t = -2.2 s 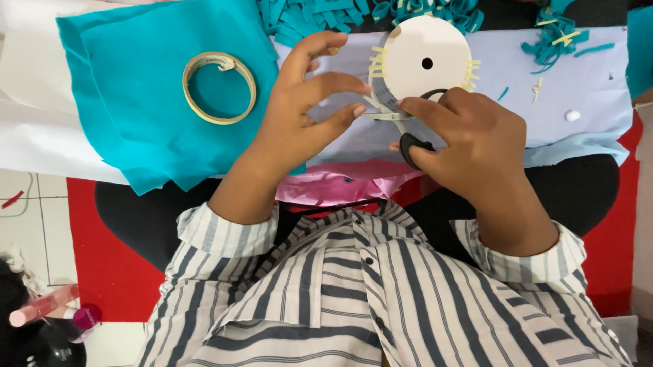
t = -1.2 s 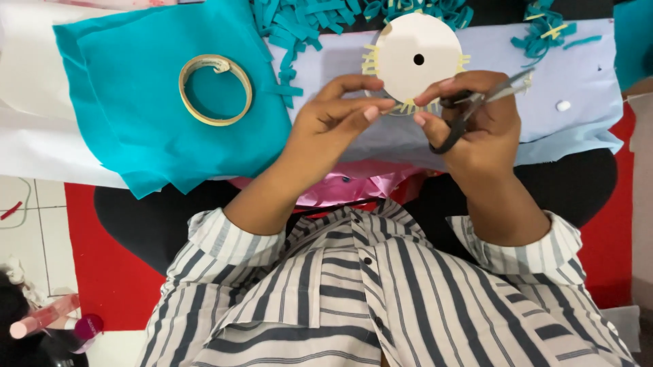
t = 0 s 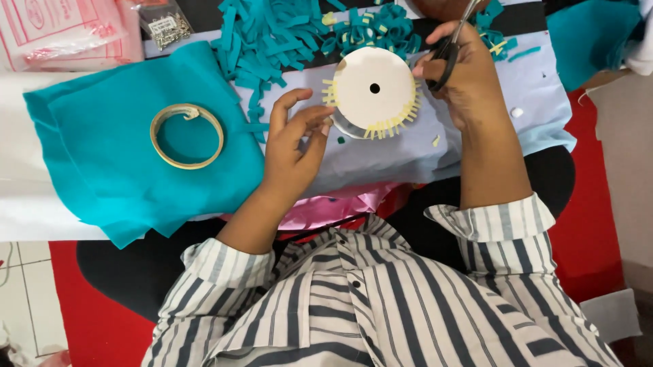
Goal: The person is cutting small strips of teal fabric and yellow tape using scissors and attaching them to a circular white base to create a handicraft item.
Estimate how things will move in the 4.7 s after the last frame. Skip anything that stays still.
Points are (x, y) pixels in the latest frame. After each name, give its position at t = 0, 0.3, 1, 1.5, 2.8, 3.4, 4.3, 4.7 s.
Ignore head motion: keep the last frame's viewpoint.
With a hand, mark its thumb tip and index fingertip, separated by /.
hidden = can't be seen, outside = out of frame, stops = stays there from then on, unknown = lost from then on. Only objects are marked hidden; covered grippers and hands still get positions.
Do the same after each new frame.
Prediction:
black-handled scissors: (452, 43) (449, 45) (394, 140) (367, 144) (335, 149) (378, 162) (377, 158) (369, 162)
roll of yellow tape: (187, 136) (187, 136) (187, 136) (187, 136) (169, 100) (298, 135) (290, 162) (295, 158)
left hand: (326, 130)/(332, 111) (325, 129)/(330, 109) (322, 146)/(331, 101) (334, 156)/(355, 106) (207, 103)/(203, 49) (292, 111)/(293, 65) (296, 115)/(294, 64) (300, 113)/(298, 66)
right hand: (421, 68)/(436, 37) (416, 66)/(434, 35) (359, 137)/(378, 121) (342, 139)/(352, 129) (320, 149)/(320, 133) (341, 158)/(360, 138) (338, 167)/(360, 142) (332, 173)/(351, 146)

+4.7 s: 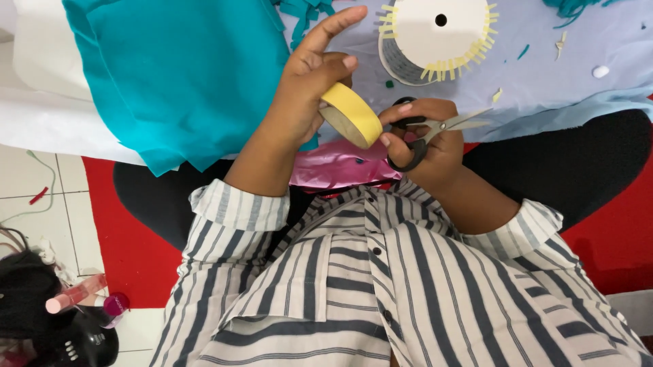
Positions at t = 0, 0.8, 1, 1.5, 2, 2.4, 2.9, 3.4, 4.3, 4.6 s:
black-handled scissors: (426, 131) (431, 118) (431, 118) (414, 143) (408, 140) (433, 144) (576, 108) (443, 141) (449, 128) (440, 119)
roll of yellow tape: (350, 115) (353, 114) (352, 113) (351, 105) (353, 100) (354, 100) (343, 95) (364, 111) (378, 96) (371, 97)
left hand: (355, 67)/(359, 11) (351, 64)/(359, 18) (351, 64)/(357, 16) (342, 50)/(356, 26) (330, 26)/(357, 38) (336, 25)/(366, 36) (334, 42)/(355, 30) (339, 56)/(376, 43) (358, 51)/(383, 40) (363, 51)/(382, 38)
right hand: (381, 140)/(410, 111) (386, 136)/(408, 97) (388, 135)/(410, 96) (387, 120)/(408, 111) (385, 113)/(397, 109) (401, 139)/(408, 118) (529, 136)/(539, 75) (405, 140)/(417, 121) (407, 114)/(437, 87) (408, 97)/(430, 68)

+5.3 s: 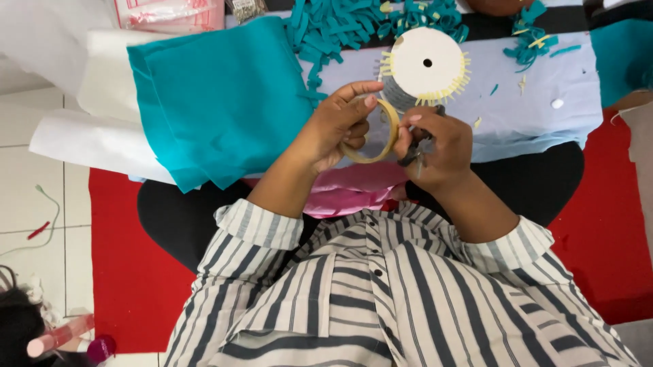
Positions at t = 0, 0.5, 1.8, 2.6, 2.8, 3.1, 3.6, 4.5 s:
black-handled scissors: (420, 148) (450, 158) (419, 157) (411, 164) (414, 163) (416, 167) (413, 175) (416, 165)
roll of yellow tape: (369, 131) (357, 128) (355, 154) (357, 160) stops
left hand: (371, 99)/(379, 84) (353, 99)/(368, 76) (360, 122)/(368, 72) (362, 136)/(385, 86) (363, 140)/(389, 94) (360, 135)/(384, 92) (364, 139)/(390, 99) (358, 136)/(382, 93)
right hand: (401, 125)/(410, 116) (410, 144)/(433, 125) (388, 151)/(405, 128) (381, 165)/(391, 136) (388, 159)/(400, 135) (377, 169)/(393, 136) (385, 164)/(400, 150) (388, 163)/(399, 137)

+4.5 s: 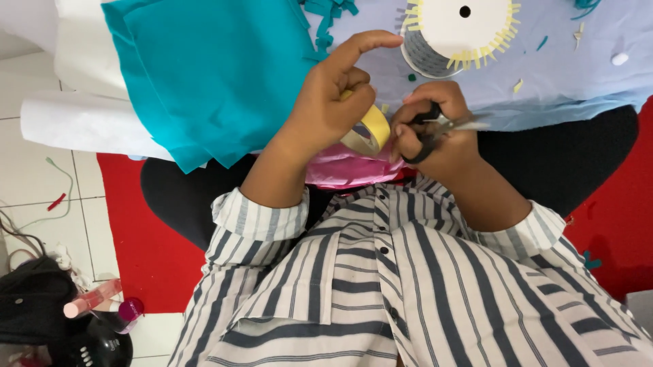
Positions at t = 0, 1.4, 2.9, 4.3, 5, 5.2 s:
black-handled scissors: (433, 131) (422, 122) (398, 83) (428, 65) (459, 76) (446, 99)
roll of yellow tape: (365, 127) (366, 114) (341, 76) (349, 91) (349, 81) (351, 80)
left hand: (366, 96)/(395, 41) (367, 88)/(386, 35) (335, 46)/outside (349, 59)/outside (338, 43)/outside (340, 41)/outside
right hand: (400, 129)/(414, 98) (391, 123)/(406, 101) (375, 67)/(393, 41) (387, 98)/(397, 59) (414, 91)/(431, 59) (408, 115)/(422, 82)

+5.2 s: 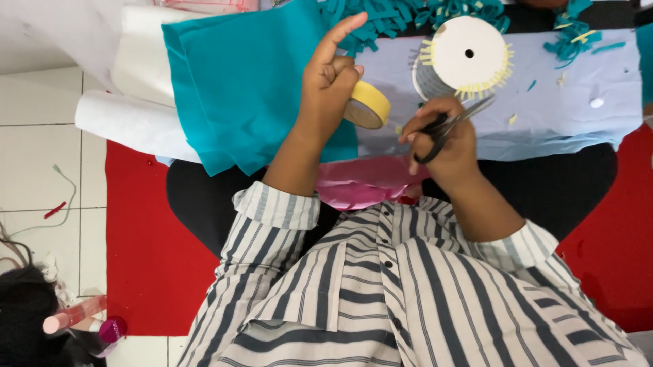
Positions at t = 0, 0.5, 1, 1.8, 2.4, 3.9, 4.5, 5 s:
black-handled scissors: (446, 125) (427, 170) (409, 178) (407, 171) (393, 181) (587, 118) (576, 115) (582, 125)
roll of yellow tape: (364, 105) (353, 99) (340, 87) (337, 81) (336, 80) (331, 183) (343, 170) (348, 167)
left hand: (357, 72)/(359, 18) (349, 63)/(364, 22) (336, 45)/(355, 10) (333, 41)/(349, 6) (332, 35)/(349, 4) (362, 139)/(361, 146) (339, 127)/(331, 143) (332, 130)/(328, 144)
right hand: (413, 138)/(426, 111) (407, 184)/(407, 165) (394, 187)/(392, 160) (391, 192)/(384, 158) (392, 205)/(384, 174) (569, 126)/(592, 95) (547, 133)/(566, 101) (589, 122)/(579, 105)

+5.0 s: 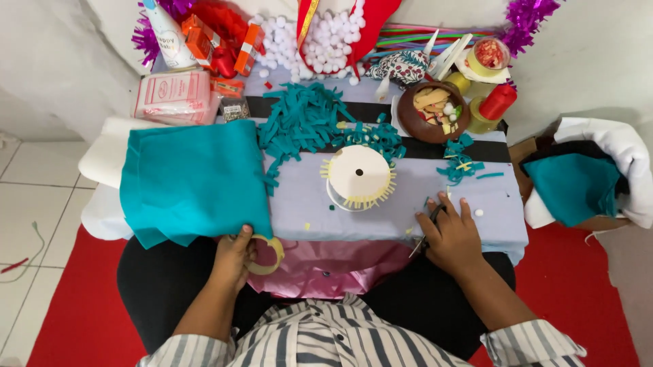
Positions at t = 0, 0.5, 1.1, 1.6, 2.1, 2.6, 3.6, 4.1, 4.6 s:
black-handled scissors: (428, 226) (422, 227) (414, 227) (425, 226) (428, 227) (422, 249) (352, 185) (354, 187) (354, 196)
roll of yellow tape: (262, 254) (264, 252) (258, 250) (274, 258) (265, 282) (288, 274) (303, 183) stops
folded teal fabric sheet: (196, 182) (197, 180) (201, 175) (212, 183) (193, 167) stops
left hand: (249, 222)/(250, 234) (251, 217)/(249, 230) (248, 207)/(249, 226) (259, 213)/(267, 234) (290, 242)/(293, 253) (297, 241)/(308, 244) (301, 207)/(299, 205) (303, 210)/(289, 210) (296, 200)/(294, 195)
right hand: (437, 225)/(417, 212) (427, 221)/(414, 213) (414, 224)/(404, 209) (421, 221)/(414, 208) (426, 226)/(415, 207) (397, 253)/(420, 230) (328, 182)/(342, 169) (330, 186)/(343, 179) (328, 190)/(343, 184)

